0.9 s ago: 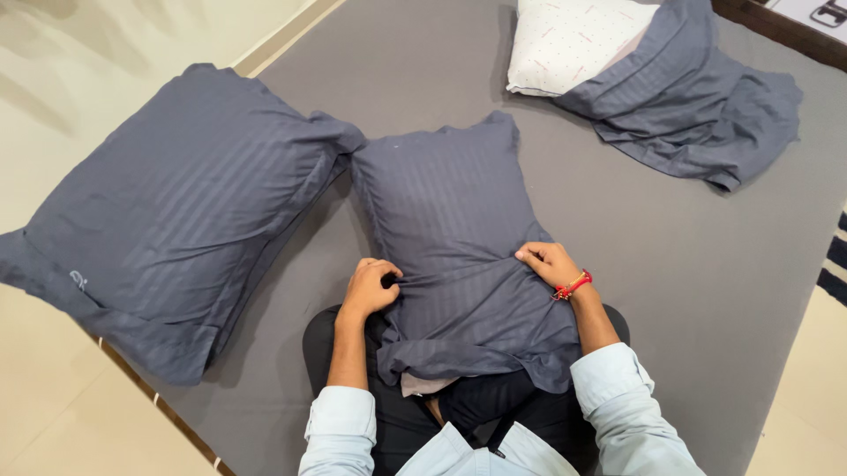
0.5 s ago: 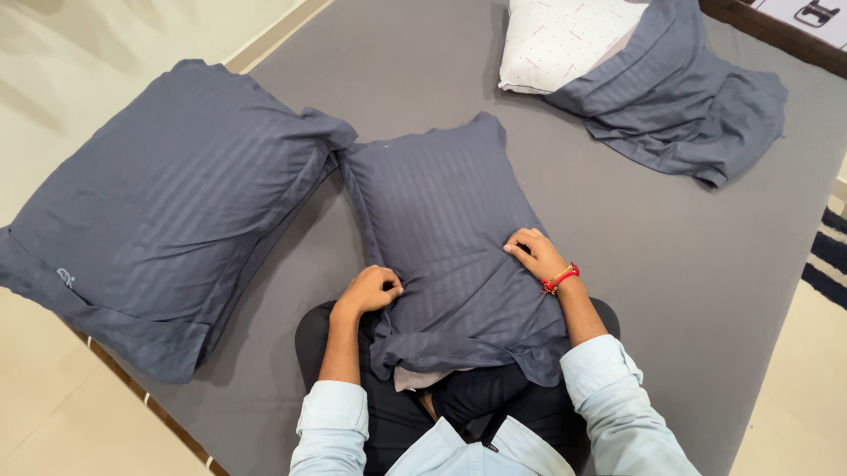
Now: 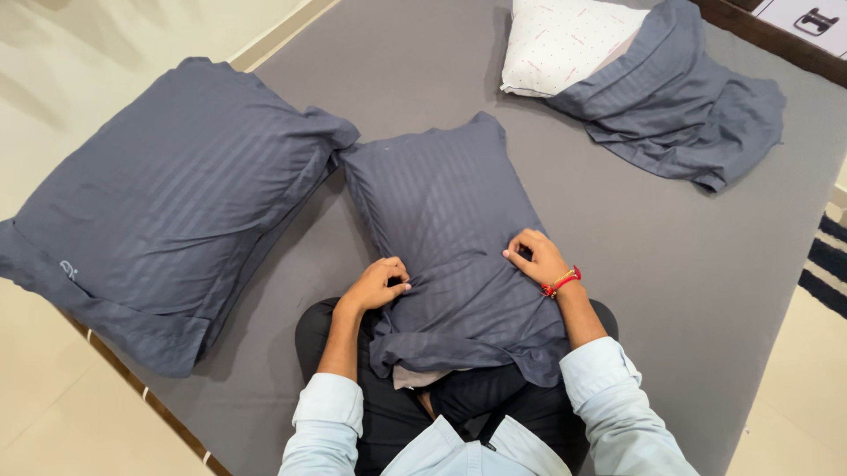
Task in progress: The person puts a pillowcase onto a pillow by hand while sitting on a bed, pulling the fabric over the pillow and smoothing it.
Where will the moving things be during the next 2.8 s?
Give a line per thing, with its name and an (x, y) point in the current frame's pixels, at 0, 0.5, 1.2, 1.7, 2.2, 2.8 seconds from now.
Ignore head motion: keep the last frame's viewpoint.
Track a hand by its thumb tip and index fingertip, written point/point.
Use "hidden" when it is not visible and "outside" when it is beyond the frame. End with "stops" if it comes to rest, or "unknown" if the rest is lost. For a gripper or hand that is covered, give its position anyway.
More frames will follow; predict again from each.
left hand: (409, 288)/(406, 282) (409, 282)/(405, 277) (411, 252)/(407, 245) (409, 244)/(408, 240) (409, 235)/(410, 231) (414, 243)/(411, 239)
right hand: (505, 253)/(513, 251) (442, 243)/(445, 239) (445, 240)/(444, 241) (444, 239)/(445, 243) (441, 238)/(443, 241) (432, 239)/(436, 237)

